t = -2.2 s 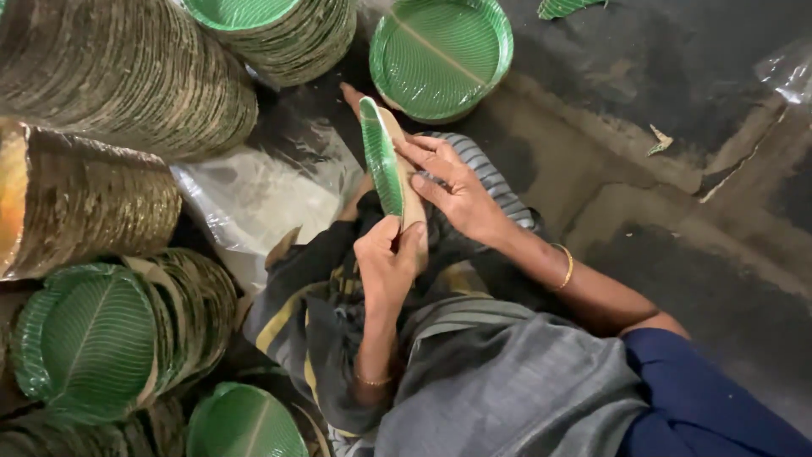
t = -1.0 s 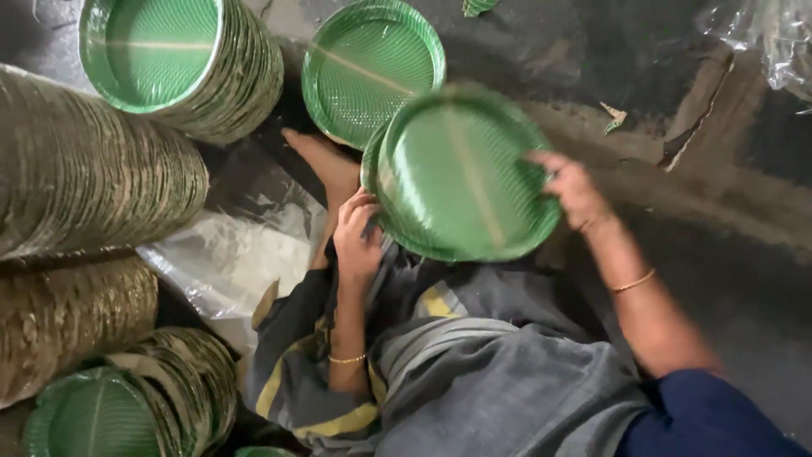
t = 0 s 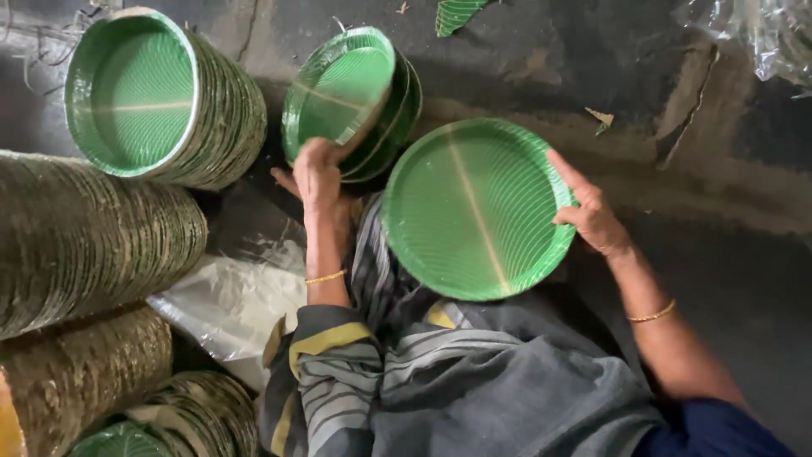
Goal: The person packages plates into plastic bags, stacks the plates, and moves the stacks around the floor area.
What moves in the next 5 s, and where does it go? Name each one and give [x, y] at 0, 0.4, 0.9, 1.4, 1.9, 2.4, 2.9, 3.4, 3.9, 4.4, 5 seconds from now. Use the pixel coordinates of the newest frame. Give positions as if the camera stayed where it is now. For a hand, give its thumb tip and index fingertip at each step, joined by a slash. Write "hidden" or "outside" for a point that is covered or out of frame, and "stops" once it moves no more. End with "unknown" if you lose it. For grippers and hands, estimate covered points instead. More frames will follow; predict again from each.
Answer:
bunch of green leaf-print plates: [480, 209] [410, 274] [377, 288] [387, 281] [363, 278] [327, 298] [308, 255] [327, 255] [339, 253] [322, 285] [328, 287]
green leaf-print plate: [337, 95] [346, 243] [341, 275] [341, 264] [253, 150] [360, 143] stops
left hand: [331, 151]/[331, 150] [383, 277]/[381, 272] [380, 306]/[378, 298] [368, 291]/[367, 287] [297, 248]/[283, 227] [267, 332]/[251, 326] [263, 421]/[259, 419] outside outside [297, 355]/[257, 351] [159, 259]/[145, 254]
right hand: [558, 217]/[551, 152] [406, 260]/[397, 202] [359, 311]/[346, 233] [380, 294]/[356, 223] [423, 266]/[399, 260] [397, 258]/[388, 265] [368, 254]/[350, 244] [383, 245]/[364, 240] [390, 246]/[371, 236] [397, 248]/[375, 256] [380, 275]/[368, 258]

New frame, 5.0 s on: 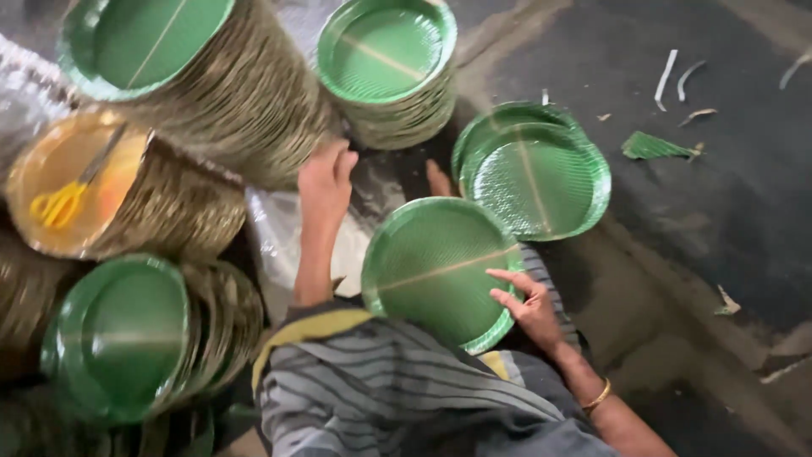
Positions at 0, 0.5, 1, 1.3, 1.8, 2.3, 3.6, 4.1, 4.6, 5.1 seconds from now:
bunch of green leaf-print plates: [441, 273] [451, 270] [453, 276] [459, 275] [459, 276] [466, 298] [466, 290] [416, 306] [383, 317] [380, 313]
bunch of brown-backed green plates: [386, 48] [390, 47] outside [399, 39] [409, 18] [495, 146] [405, 294] [361, 326] [331, 343] [330, 345]
left hand: [354, 158]/[346, 147] [406, 106]/[399, 102] [376, 21]/outside [411, 112]/[410, 104] [386, 57]/[368, 44] [474, 240]/[480, 205] [441, 345]/[443, 340] [300, 389]/[296, 383] [375, 379]/[367, 373] [372, 382]/[371, 371]
right hand: [496, 293]/[492, 272] [502, 303]/[498, 284] [504, 303]/[500, 285] [508, 304]/[504, 285] [508, 304]/[506, 286] [531, 298]/[514, 281] [465, 301]/[469, 291] [393, 359]/[405, 304] [379, 413]/[374, 332] [379, 414]/[382, 337]

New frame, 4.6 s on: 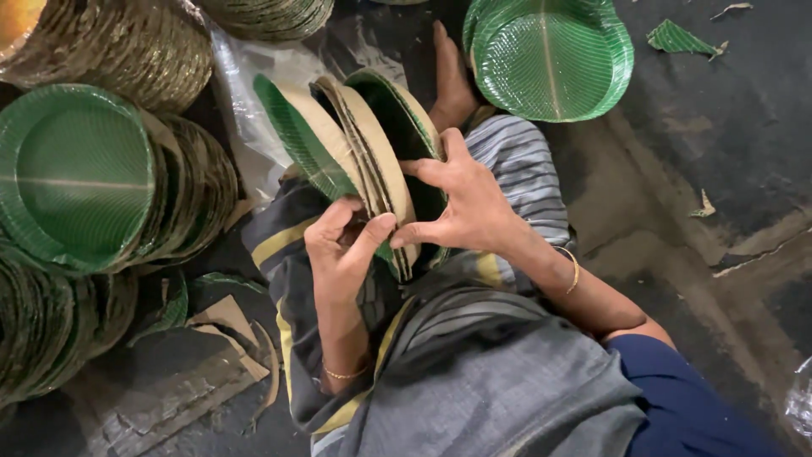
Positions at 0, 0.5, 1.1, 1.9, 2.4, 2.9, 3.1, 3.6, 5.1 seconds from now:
bunch of green leaf-print plates: [409, 146] [405, 142] [399, 150] [408, 156] [392, 159] [438, 150] [421, 147] [422, 147] [539, 145]
bunch of brown-backed green plates: [349, 165] [348, 167] [344, 185] [348, 203] [338, 197] [309, 201] [354, 188] [369, 183] [394, 67]
left hand: [388, 219]/[377, 213] [385, 221]/[384, 210] [376, 225]/[365, 223] [396, 251]/[380, 235] [381, 247]/[371, 235] [317, 260]/[310, 248] [366, 253]/[355, 245] [368, 234]/[363, 238] [386, 228]/[380, 222]
right hand: [394, 248]/[394, 164] [394, 249]/[402, 172] [397, 231]/[398, 180] [407, 212]/[405, 180] [386, 239]/[394, 186] [429, 198]/[435, 159] [407, 217]/[415, 168] [405, 224]/[415, 170] [618, 148]/[614, 104]

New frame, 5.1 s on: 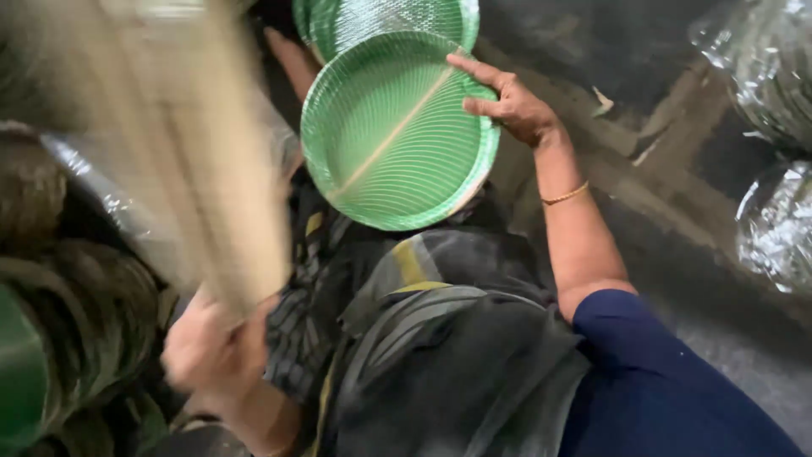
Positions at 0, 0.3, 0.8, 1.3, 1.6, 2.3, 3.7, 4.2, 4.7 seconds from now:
bunch of green leaf-print plates: [400, 131] [409, 112] [398, 113] [416, 127] [406, 111] [401, 122] [403, 156] [389, 143] [300, 193]
left hand: [259, 294]/[247, 294] [308, 168]/[296, 140] [338, 144]/[329, 138] [349, 92]/[342, 103] [346, 133]/[339, 136] [337, 123]/[330, 135] [347, 118]/[339, 130] [323, 163]/[328, 185] [295, 187]/[305, 185]
right hand: [469, 104]/[450, 61] [488, 76]/[480, 35] [449, 106]/[475, 34] [367, 171]/[368, 98] [378, 164]/[363, 95] [368, 176]/[353, 106] [381, 234]/[347, 175] [456, 98]/[456, 73] [268, 111]/[240, 89]

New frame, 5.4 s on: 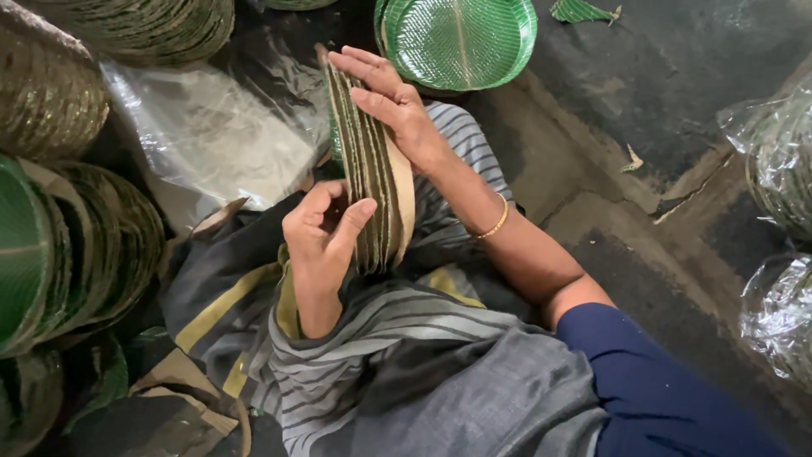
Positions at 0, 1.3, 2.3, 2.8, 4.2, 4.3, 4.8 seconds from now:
bunch of green leaf-print plates: [368, 165] [456, 150] [459, 183] stops
clear plastic bag: [216, 133] [214, 128] [333, 105] [409, 137] [362, 166] [399, 158] [399, 164]
left hand: [368, 202]/[361, 194] [299, 133]/[297, 126] [370, 167]/[365, 158] [428, 185]/[421, 169] [129, 199]/[120, 195] [166, 179]/[150, 173] [398, 204]/[388, 188]
right hand: [358, 98]/[336, 60] [396, 179]/[399, 118] [421, 166]/[404, 137] [450, 169]/[448, 165] [497, 151]/[490, 155] [506, 146]/[498, 148] [424, 147]/[424, 156]

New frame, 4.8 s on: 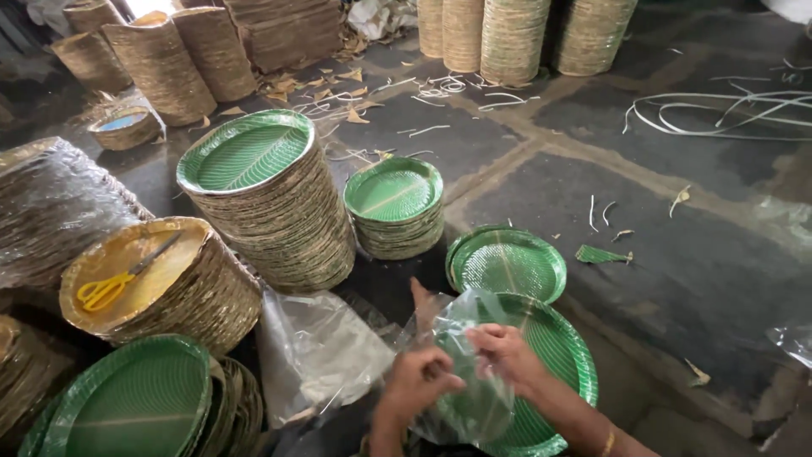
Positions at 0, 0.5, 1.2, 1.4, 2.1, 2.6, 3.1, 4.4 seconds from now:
bunch of green leaf-print plates: [514, 374] [514, 374] [514, 374] [514, 374] [514, 374] [514, 374] [514, 374] [494, 385]
clear plastic bag: [457, 362] [442, 353] [436, 358] [383, 350] [408, 344] [463, 353] [451, 313] [473, 298]
left hand: [456, 377]/[448, 366] [433, 356]/[434, 355] [406, 349]/[406, 349] [314, 349]/[310, 348] [422, 319]/[419, 307] [419, 368]/[440, 348] [394, 343]/[390, 333] [406, 351]/[406, 344]
right hand: [474, 334]/[474, 341] [462, 346]/[462, 355] [467, 347]/[472, 360] [479, 342]/[481, 342] [449, 351]/[457, 278] [490, 344]/[492, 337] [494, 323]/[494, 267] [544, 313]/[540, 305]

